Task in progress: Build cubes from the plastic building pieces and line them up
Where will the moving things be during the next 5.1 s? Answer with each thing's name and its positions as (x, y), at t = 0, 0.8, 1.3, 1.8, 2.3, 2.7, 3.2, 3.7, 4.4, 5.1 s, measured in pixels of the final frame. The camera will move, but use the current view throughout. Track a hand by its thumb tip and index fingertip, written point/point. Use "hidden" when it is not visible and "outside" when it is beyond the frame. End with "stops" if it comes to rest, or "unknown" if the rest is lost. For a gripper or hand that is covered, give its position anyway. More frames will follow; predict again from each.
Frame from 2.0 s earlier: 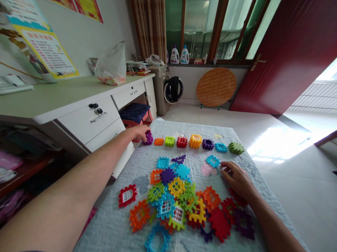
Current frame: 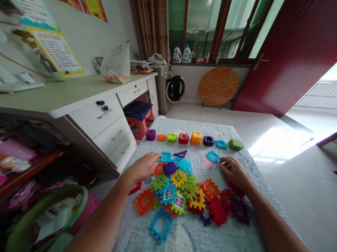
green lattice pieces: (189, 186) (189, 186) (189, 186) (187, 183) (186, 179) (185, 176) (186, 172) (188, 169) (190, 172) (203, 167)
solid dark purple piece: (170, 168) (172, 167) (172, 162) (173, 157) stops
blue open frame piece: (161, 225) (161, 225) (161, 225) (161, 225) (161, 225) (161, 225) (168, 213) (176, 205) stops
lime piece with white window: (179, 203) (179, 203) (179, 203) (179, 198) (178, 193) (178, 188) (176, 194) (185, 176) (187, 187) (187, 187)
blue piece with white window: (168, 195) (168, 195) (168, 195) (168, 188) (167, 181) (167, 175) (165, 179) (167, 176) (169, 172) (169, 172)
yellow lattice piece: (179, 178) (179, 178) (179, 178) (179, 172) (177, 171) (176, 170) (181, 168) stops
yellow window piece: (197, 200) (197, 200) (197, 200) (198, 193) (195, 187) (195, 181) (203, 167) (204, 163) stops
orange frame piece: (210, 188) (210, 188) (209, 188) (211, 181) (213, 174) (215, 172) (213, 173) (215, 173) (218, 173) (218, 173)
left hand: (156, 164)/(163, 158) (163, 171)/(168, 163) (164, 157)/(164, 159) (185, 231)/(197, 191) (185, 181)/(187, 178) (177, 182)/(179, 170) (160, 221)/(176, 189) (181, 175)/(187, 167) (167, 155)/(171, 154) (169, 157)/(171, 156)
right hand: (221, 165)/(218, 162) (217, 170)/(213, 166) (210, 201)/(202, 179) (208, 202)/(200, 186) (206, 181)/(204, 168) (196, 190)/(192, 178) (208, 170)/(206, 167) (201, 180)/(198, 174) (198, 174)/(194, 170) (216, 167)/(214, 160)

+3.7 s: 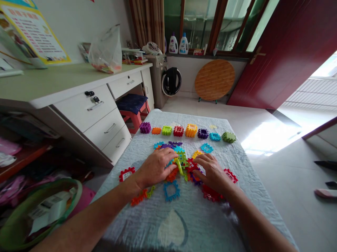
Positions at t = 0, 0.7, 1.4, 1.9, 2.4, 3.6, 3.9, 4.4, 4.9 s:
green lattice pieces: (182, 160) (184, 163) (197, 158) (198, 156) (189, 159) (208, 160) (207, 157) (205, 156) (210, 154)
lime piece with white window: (179, 167) (181, 177) stops
left hand: (175, 165)/(181, 157) (161, 147)/(165, 146) (163, 149)/(166, 148) stops
right hand: (194, 170)/(192, 164) (191, 164)/(187, 161) (209, 158)/(207, 151) (209, 161)/(206, 151) (195, 164)/(188, 161) (212, 168)/(211, 159) (206, 162)/(206, 153) (205, 161)/(204, 150) (210, 159)/(208, 149)

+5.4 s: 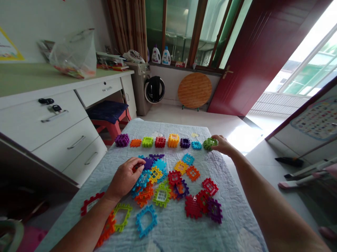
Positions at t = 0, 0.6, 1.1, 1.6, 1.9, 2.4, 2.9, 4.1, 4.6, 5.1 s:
blue lattice piece: hidden hidden hidden hidden hidden hidden hidden (151, 184) (178, 181) hidden
solid dark purple piece: (148, 163) (148, 163) (148, 163) (148, 163) (148, 163) (148, 163) (148, 163) (148, 163) (148, 163) (159, 173)
blue piece with white window: (142, 181) (142, 181) (142, 181) (142, 181) (141, 181) (141, 182) (133, 196) stops
red piece with white window: (210, 187) (210, 187) (210, 187) (210, 186) (208, 184) (205, 171) stops
left hand: (143, 166)/(146, 164) (143, 165)/(145, 164) (143, 165)/(145, 164) (140, 165)/(142, 163) (138, 166)/(141, 162) (141, 168)/(144, 164) (139, 164)/(141, 162) (135, 165)/(139, 161) (137, 165)/(140, 161) (138, 166)/(141, 162)
right hand: (213, 147)/(211, 139) (210, 149)/(208, 140) (210, 155)/(209, 146) (208, 185)/(208, 181) (206, 177)/(205, 175) (205, 165)/(205, 163) (206, 165)/(205, 163) (150, 194)/(145, 175) (174, 187)/(167, 174) (174, 178)/(167, 179)

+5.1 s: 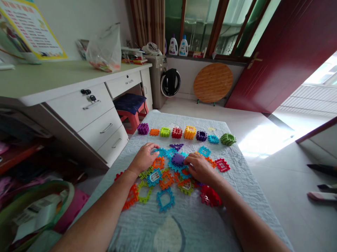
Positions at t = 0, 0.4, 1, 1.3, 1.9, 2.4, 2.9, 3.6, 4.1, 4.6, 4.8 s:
blue lattice piece: hidden hidden hidden hidden (209, 170) (209, 170) (209, 170) (208, 163) (205, 157) (197, 157) (196, 157)
solid dark purple piece: (178, 160) (179, 159) (180, 162) (189, 161) (180, 173) stops
right hand: (191, 167)/(184, 166) (182, 169)/(179, 154) (186, 168)/(182, 154) (191, 169)/(184, 154) (190, 178)/(186, 161) (201, 163)/(202, 166) (208, 164)/(206, 153) (208, 161)/(207, 153) (202, 163)/(200, 152) (198, 165)/(193, 151) (198, 165)/(192, 153)

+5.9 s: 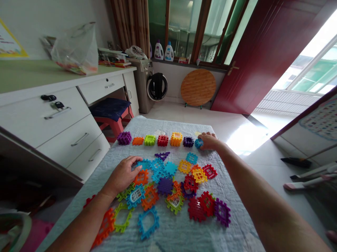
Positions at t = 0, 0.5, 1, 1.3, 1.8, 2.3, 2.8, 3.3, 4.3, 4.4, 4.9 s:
solid light blue piece: (171, 169) (171, 169) (171, 169) (170, 168) (171, 170) (170, 171) (181, 160) stops
solid dark purple piece: (165, 186) (165, 186) (165, 186) (165, 186) (165, 186) (165, 186) (165, 186) (169, 178) (177, 175) stops
left hand: (142, 166)/(143, 161) (141, 166)/(143, 161) (142, 165)/(144, 161) (141, 161)/(141, 158) (141, 161)/(141, 158) (154, 181)/(161, 175) (155, 187)/(163, 183) (157, 184)/(165, 178) (137, 162)/(138, 158) stops
right hand: (202, 148)/(198, 140) (201, 147)/(198, 141) (187, 154)/(185, 145) (166, 175)/(168, 164) (182, 163)/(180, 156) (172, 177)/(168, 164) (182, 162)/(178, 153) (168, 182)/(163, 174) (186, 160)/(184, 156) (185, 161)/(184, 155) (182, 163)/(183, 154)

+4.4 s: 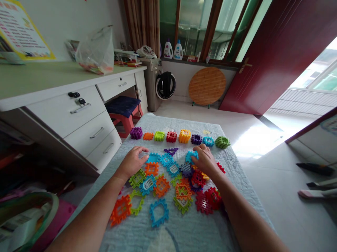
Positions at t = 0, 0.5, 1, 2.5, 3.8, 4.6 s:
solid light blue piece: (192, 157) (191, 156) (191, 156) (207, 139) stops
right hand: (193, 157)/(192, 152) (190, 159)/(191, 150) (188, 160)/(192, 155) (206, 143)/(206, 134) (195, 156)/(192, 151) (172, 168)/(172, 168)

